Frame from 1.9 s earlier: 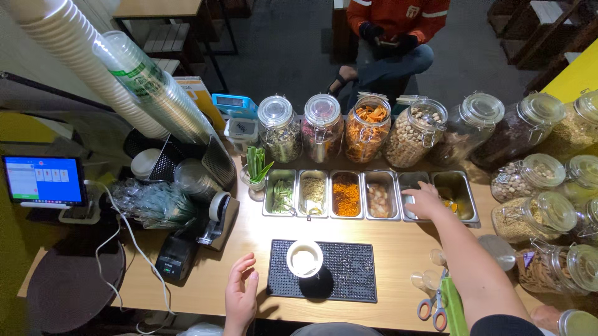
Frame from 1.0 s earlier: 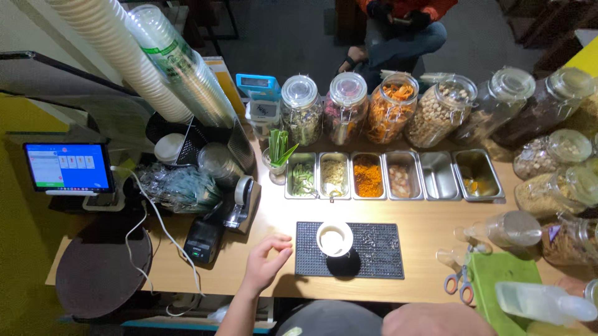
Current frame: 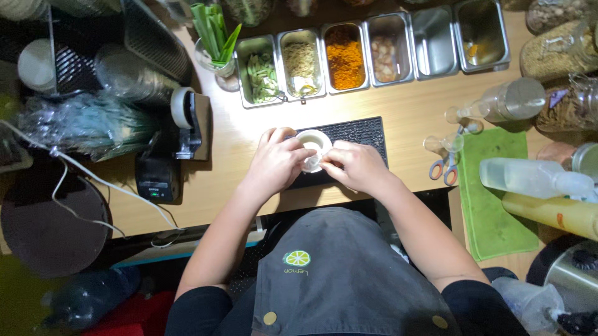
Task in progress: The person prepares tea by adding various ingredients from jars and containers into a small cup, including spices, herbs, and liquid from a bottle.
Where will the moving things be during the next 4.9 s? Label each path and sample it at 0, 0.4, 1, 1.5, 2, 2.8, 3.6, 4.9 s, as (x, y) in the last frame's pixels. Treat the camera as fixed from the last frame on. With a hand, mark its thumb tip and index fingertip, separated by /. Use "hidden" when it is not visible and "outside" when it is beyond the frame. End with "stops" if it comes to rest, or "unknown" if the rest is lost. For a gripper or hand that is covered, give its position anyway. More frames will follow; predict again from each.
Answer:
orange-handled scissors: (447, 163) (447, 163) (459, 157) (372, 192) (359, 157) (420, 154) stops
clear measuring jigger: (436, 145) (436, 145) (436, 145) (436, 145) (436, 145) (436, 145) (454, 107) (364, 213)
white tea bag string: (317, 162) (328, 169) (322, 156) (322, 152) (255, 149) stops
left hand: (300, 166)/(312, 154) (313, 163)/(320, 158) (310, 152)/(316, 150) (311, 151)/(318, 148) (245, 146)/(253, 144) (260, 182)/(252, 178) (305, 132)/(311, 113) (371, 229)/(382, 213)
right hand: (323, 165)/(326, 160) (344, 178)/(341, 175) (448, 174)/(464, 172) (386, 214)/(384, 189) (365, 171)/(362, 150) (430, 176)/(440, 161) (447, 130)/(458, 105) (528, 194)/(587, 198)

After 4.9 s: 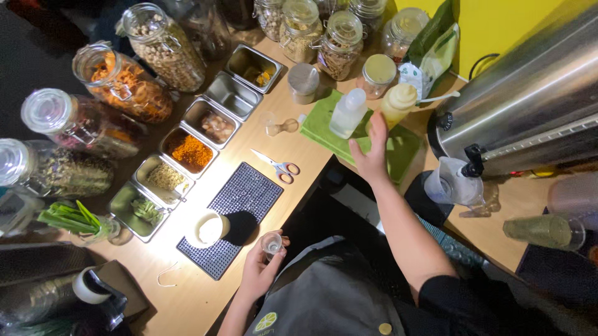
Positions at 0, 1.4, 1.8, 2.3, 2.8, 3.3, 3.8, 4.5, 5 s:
translucent plastic syrup bottle: (349, 113) (185, 164) (136, 196) (130, 197) (132, 196) (147, 188) (214, 170) (236, 179) (207, 180)
clear measuring jigger: (272, 245) (207, 227) (209, 229) (209, 228) (209, 229) (208, 231) (202, 233) stops
left hand: (282, 253)/(281, 234) (202, 247)/(190, 234) (201, 250)/(191, 235) (201, 249)/(189, 234) (201, 249)/(189, 235) (198, 250)/(188, 237) (197, 250)/(185, 240) (186, 248)/(175, 235) (182, 248)/(173, 237)
right hand: (353, 139)/(378, 113) (200, 149)/(177, 154) (148, 180)/(141, 192) (143, 183)/(139, 191) (150, 185)/(138, 191) (174, 182)/(145, 187) (227, 184)/(206, 158) (244, 193)/(236, 158) (221, 193)/(216, 179)

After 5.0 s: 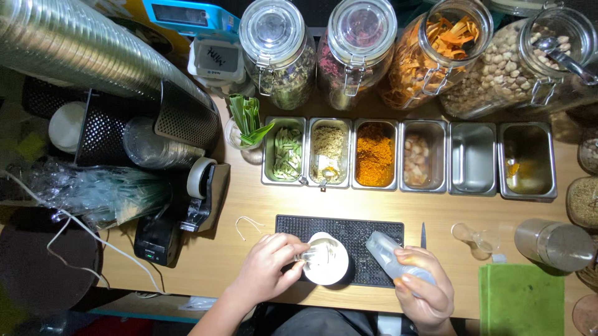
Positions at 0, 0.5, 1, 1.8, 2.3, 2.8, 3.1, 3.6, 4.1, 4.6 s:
translucent plastic syrup bottle: (397, 261) (396, 261) (398, 269) (394, 249) (393, 236) stops
clear measuring jigger: (315, 255) (312, 266) (306, 283) (307, 314) (316, 301) (317, 304) (315, 303) (313, 298) (313, 297) (304, 287)
left hand: (302, 265)/(304, 248) (302, 267)/(302, 254) (294, 258)/(299, 257) (300, 293)/(304, 275) (310, 284)/(315, 275) (309, 287)/(316, 281) (312, 285)/(318, 276) (312, 281)/(316, 271) (312, 279)/(314, 269) (309, 267)/(306, 258)
right hand: (392, 281)/(408, 274) (392, 275)/(408, 272) (393, 274)/(416, 278) (383, 265)/(415, 246) (383, 251)/(421, 233) (383, 254)/(420, 236) (383, 254)/(421, 234) (382, 257)/(420, 237) stops

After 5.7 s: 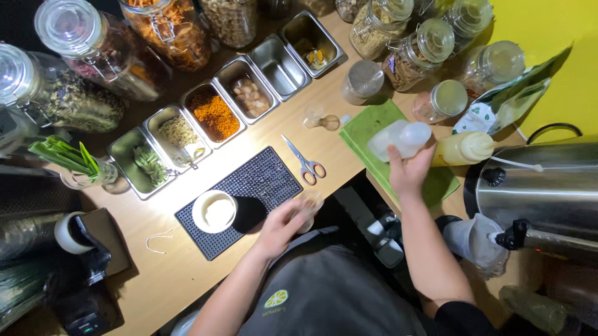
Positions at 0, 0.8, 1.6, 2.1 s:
translucent plastic syrup bottle: (397, 141) (392, 130) stops
clear measuring jigger: (306, 211) (330, 107) (289, 124) (289, 124)
left hand: (304, 216)/(310, 206) (346, 108)/(335, 89) (270, 259)/(278, 254) (276, 277)/(283, 272)
right hand: (389, 148)/(419, 128) (392, 176)/(417, 148) (276, 254)/(265, 240) (291, 280)/(290, 278)

